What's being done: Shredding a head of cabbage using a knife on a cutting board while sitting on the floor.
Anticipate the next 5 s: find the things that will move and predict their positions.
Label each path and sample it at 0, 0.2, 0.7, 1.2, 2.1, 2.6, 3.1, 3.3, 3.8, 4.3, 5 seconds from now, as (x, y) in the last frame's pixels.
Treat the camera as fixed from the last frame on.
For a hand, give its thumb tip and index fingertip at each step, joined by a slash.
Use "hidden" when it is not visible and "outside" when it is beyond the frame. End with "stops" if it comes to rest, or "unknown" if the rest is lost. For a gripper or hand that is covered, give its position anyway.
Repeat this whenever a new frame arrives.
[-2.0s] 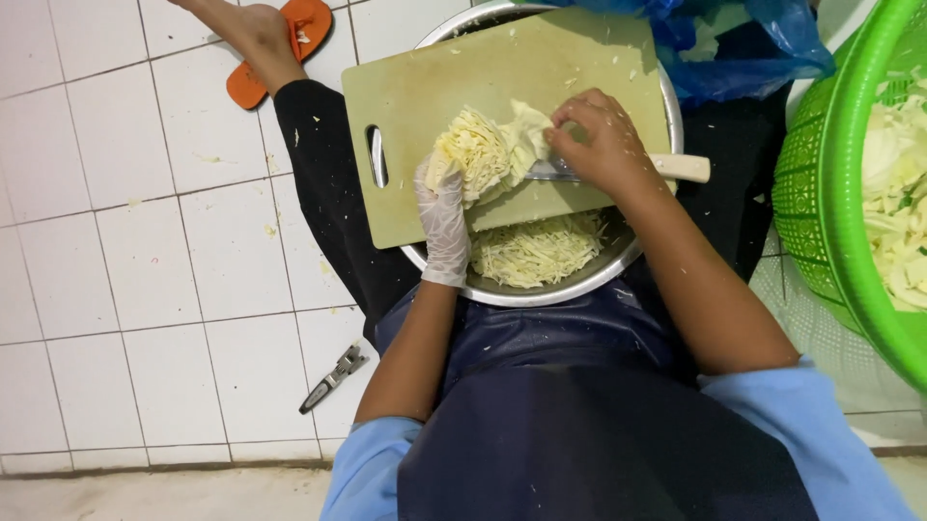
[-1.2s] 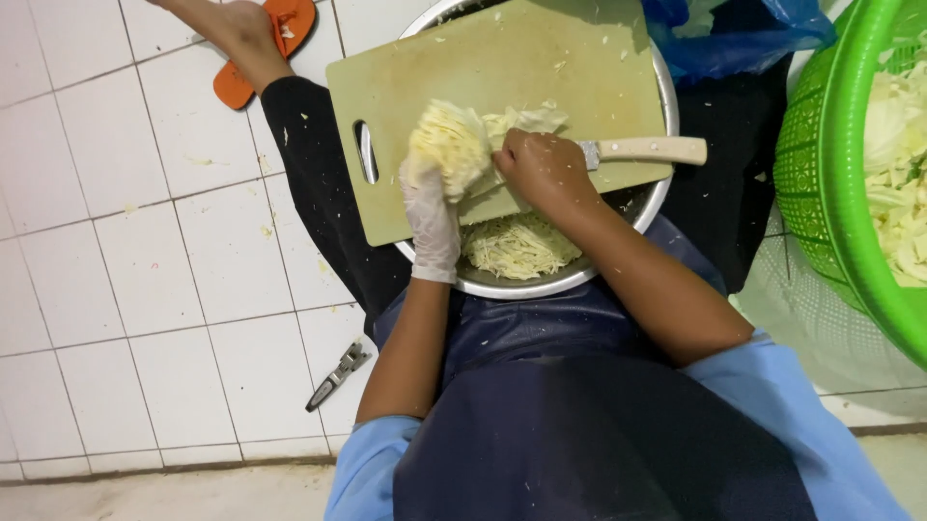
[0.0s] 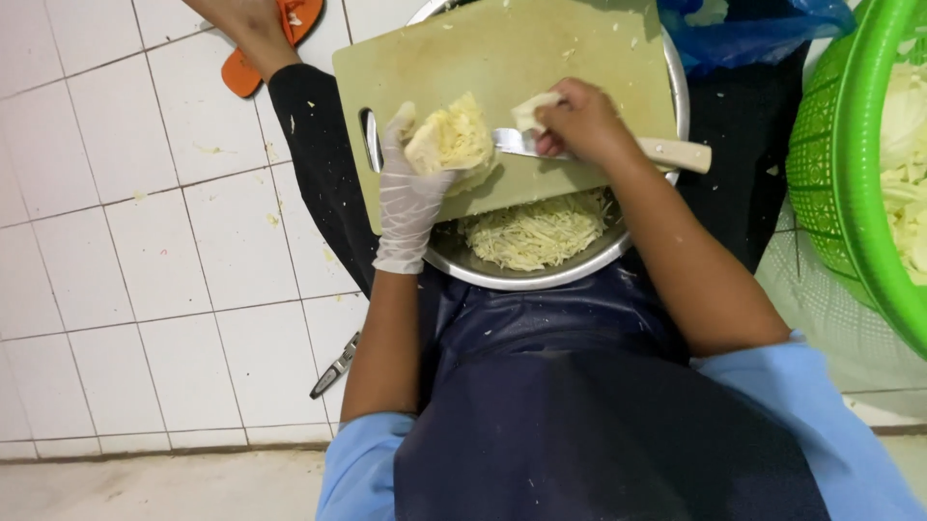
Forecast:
kitchen knife with cream handle: (594, 148) (594, 148) (594, 148) (594, 148) (597, 161) (619, 143) (491, 107) (479, 108) (510, 86) (518, 151) (536, 150)
cabbage head chunk: (450, 140) (449, 138) (424, 136) (469, 140) (455, 128) (445, 125) (422, 128) (418, 127) (400, 120) (418, 132) (465, 142)
bunch of loose cabbage leaves: (475, 174) (475, 174) (462, 163) (481, 173) (487, 162) (487, 162) (472, 161) (469, 164) (498, 144) (551, 75) (551, 75)
small cabbage leaf piece: (533, 111) (531, 105) (519, 90) stops
left hand: (467, 159)/(409, 109) (464, 156)/(402, 105) (441, 154)/(369, 117) (476, 177)/(452, 154) (468, 142)/(428, 110) (458, 143)/(404, 111) (422, 146)/(382, 124) (413, 144)/(398, 118) (378, 146)/(390, 119) (387, 151)/(373, 120) (481, 166)/(440, 116)
right hand: (542, 114)/(537, 112) (542, 106)/(537, 108) (478, 155)/(470, 120) (499, 152)/(497, 155) (604, 170)/(601, 133) (633, 172)/(644, 151) (483, 129)/(504, 94) (464, 133)/(496, 95) (516, 117)/(522, 78) (543, 165)/(533, 158) (557, 177)/(551, 153)

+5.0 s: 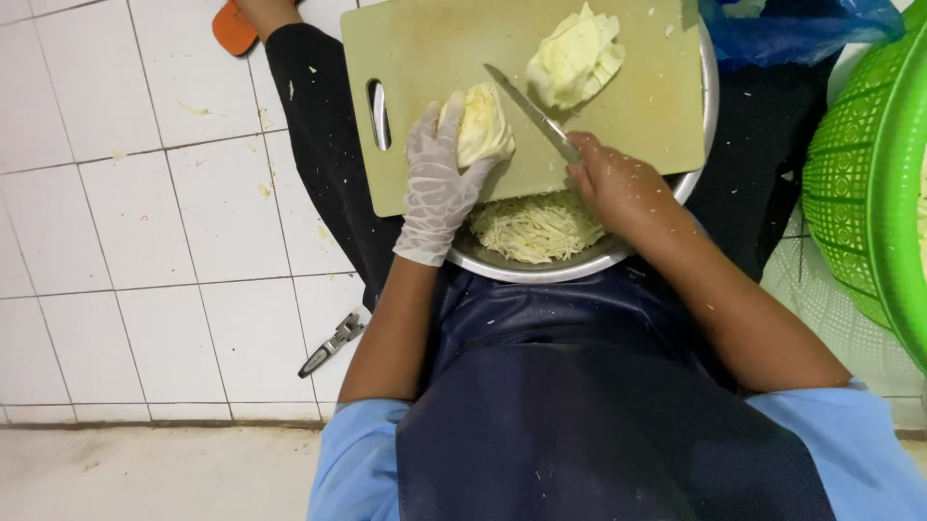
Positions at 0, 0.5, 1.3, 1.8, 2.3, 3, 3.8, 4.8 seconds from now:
kitchen knife with cream handle: (562, 143) (586, 132) (643, 139) (600, 150) (520, 59) (676, 75) (657, 84) (641, 91)
cabbage head chunk: (479, 126) (496, 152) (444, 135) stops
bunch of loose cabbage leaves: (577, 58) (577, 58) (577, 58) (535, 19) (348, 69) (561, 111) (592, 133) (593, 138)
small cabbage leaf piece: (551, 78) (551, 78) (551, 78) (551, 78) (551, 78) (551, 78) (605, 134) hidden
left hand: (497, 154)/(457, 96) (516, 188)/(491, 117) (545, 66)/(501, 10) (560, 48)/(517, 78) (367, 75)/(335, 35) (568, 117)/(537, 92) (578, 131)/(574, 93) (596, 132)/(588, 99)
right hand: (577, 172)/(572, 145) (605, 173)/(609, 147) (652, 179)/(656, 143) (599, 178)/(596, 157) (544, 90)/(529, 76) (673, 125)/(688, 83) (628, 127)/(648, 77) (613, 136)/(636, 125)

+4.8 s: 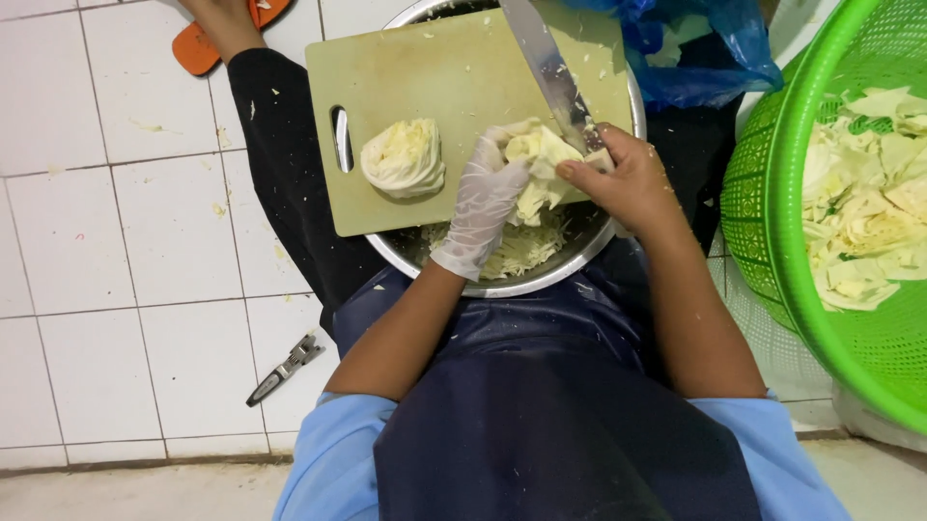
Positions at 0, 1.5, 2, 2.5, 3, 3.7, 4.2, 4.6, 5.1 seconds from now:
kitchen knife with cream handle: (575, 120) (612, 117) (612, 121) (585, 149) (565, 187) (554, 188) (557, 175) (545, 122) (545, 122)
bunch of loose cabbage leaves: (539, 164) (566, 166) (561, 151) (536, 149) (524, 166) (520, 166) (517, 162) (517, 164) (503, 177)
left hand: (538, 155)/(531, 126) (574, 179)/(576, 147) (585, 172)/(582, 147) (547, 169)/(541, 142) (512, 188)/(517, 163) (508, 187)/(508, 169) (527, 185)/(494, 138) (493, 168)/(497, 136) (498, 197)/(490, 130)
right hand: (553, 159)/(573, 150) (570, 173)/(587, 147) (560, 156)/(585, 130) (586, 180)/(591, 147) (581, 223)/(586, 204) (569, 219)/(574, 207) (566, 205)/(571, 194) (530, 155)/(520, 120) (500, 169)/(504, 168)

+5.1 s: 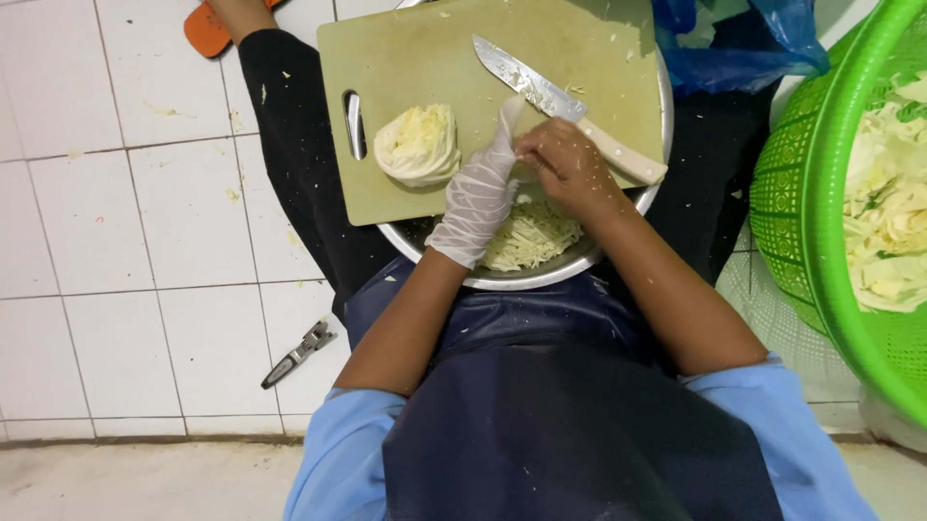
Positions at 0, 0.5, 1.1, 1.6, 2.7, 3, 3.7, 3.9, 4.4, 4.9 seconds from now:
kitchen knife with cream handle: (568, 110) (568, 110) (568, 110) (568, 110) (571, 160) (561, 142) (552, 162) (549, 143) (554, 161) (544, 163)
bunch of loose cabbage leaves: (521, 162) (526, 161) (532, 159) (523, 161) (531, 147) (537, 146) (523, 155) (523, 151) (521, 156) (512, 159)
left hand: (516, 182)/(509, 111) (518, 163)/(513, 133) (518, 170)/(513, 135) (516, 169)/(508, 124) (543, 157)/(535, 127) (535, 169)/(531, 141) (539, 161)/(533, 145) (537, 162)/(526, 150) (536, 163)/(519, 158) (523, 171)/(520, 158)
right hand: (519, 155)/(523, 154) (516, 134)/(525, 144) (524, 161)/(538, 126) (515, 158)/(521, 149) (596, 200)/(599, 173) (576, 175)/(579, 149) (576, 200)/(574, 174) (558, 178)/(566, 156) (566, 195)/(573, 173) (561, 200)/(563, 174)

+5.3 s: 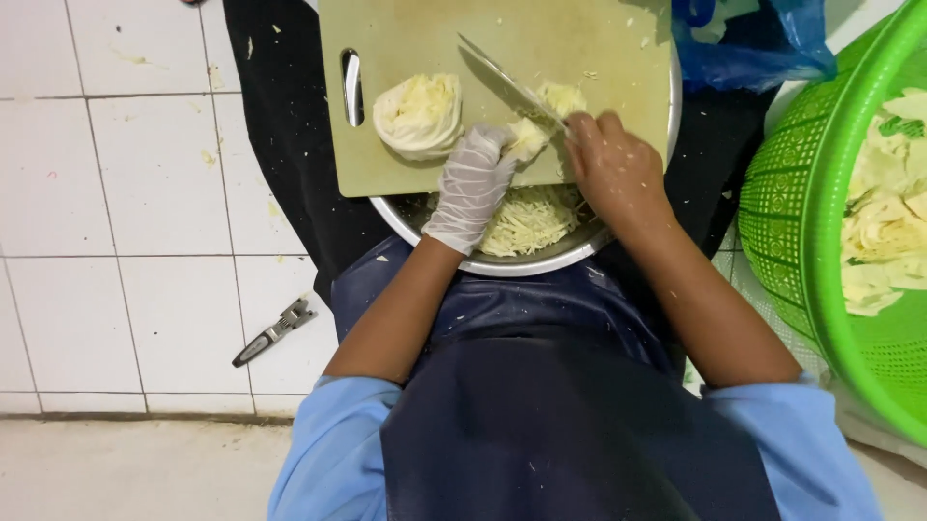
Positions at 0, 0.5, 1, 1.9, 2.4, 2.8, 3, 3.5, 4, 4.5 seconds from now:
kitchen knife with cream handle: (558, 120) (550, 116) (541, 125) (541, 125) (541, 125) (546, 119) (546, 117) (551, 112) (545, 94) (569, 152)
bunch of loose cabbage leaves: (526, 139) (521, 143) (521, 153) (520, 179) (520, 179) (541, 159) (540, 157) stops
left hand: (521, 159)/(516, 144) (546, 135)/(507, 92) (524, 128)/(537, 86) (525, 123)/(483, 110) (515, 129)/(525, 106) (556, 182)/(530, 116) (539, 171)/(536, 159) (546, 177)/(535, 168) (544, 160)/(541, 151) (534, 146)/(538, 137)
right hand: (567, 143)/(576, 123) (557, 141)/(569, 96) (527, 179)/(521, 173) (475, 243)/(482, 237) (484, 241)/(492, 234) (588, 173)/(586, 139) (584, 165)/(586, 145) (583, 169)/(559, 147) (552, 159)/(560, 143) (586, 196)/(590, 159)

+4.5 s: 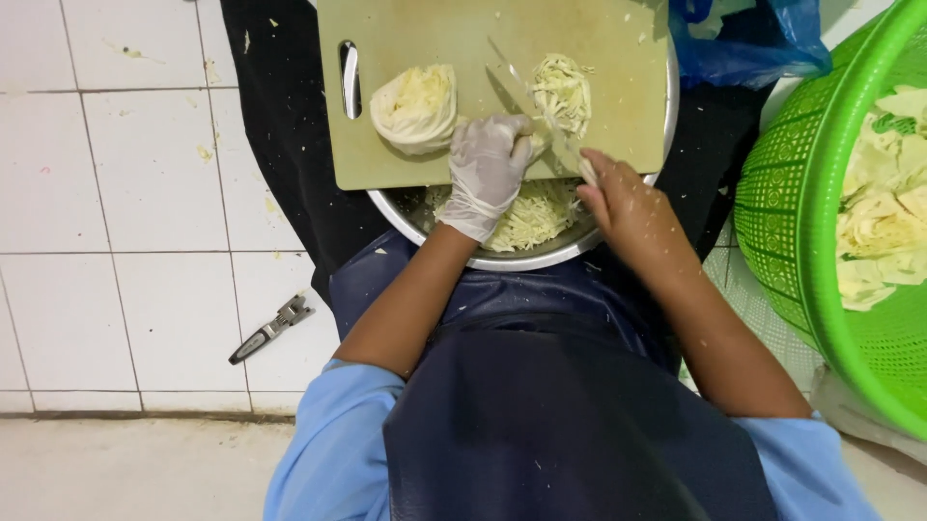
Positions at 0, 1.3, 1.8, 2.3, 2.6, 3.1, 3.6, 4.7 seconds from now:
kitchen knife with cream handle: (565, 145) (570, 150) (558, 145) (557, 140) (542, 144) (535, 149) (557, 146) (603, 135)
bunch of loose cabbage leaves: (532, 145) (530, 141) (526, 140) (519, 132) (517, 141) (512, 140) (522, 137) (524, 134)
left hand: (530, 140)/(534, 132) (532, 139)/(524, 126) (531, 137)/(517, 129) (523, 143)/(513, 136) (522, 140)/(511, 134) (520, 139)/(506, 133) (534, 131)/(529, 123) (525, 132)/(514, 128)
right hand: (582, 190)/(586, 152) (582, 187)/(591, 165) (570, 184)/(577, 164) (569, 178)/(578, 158) (557, 185)/(564, 165) (550, 183)/(558, 163) (565, 176)/(576, 155) (589, 165)/(595, 148)

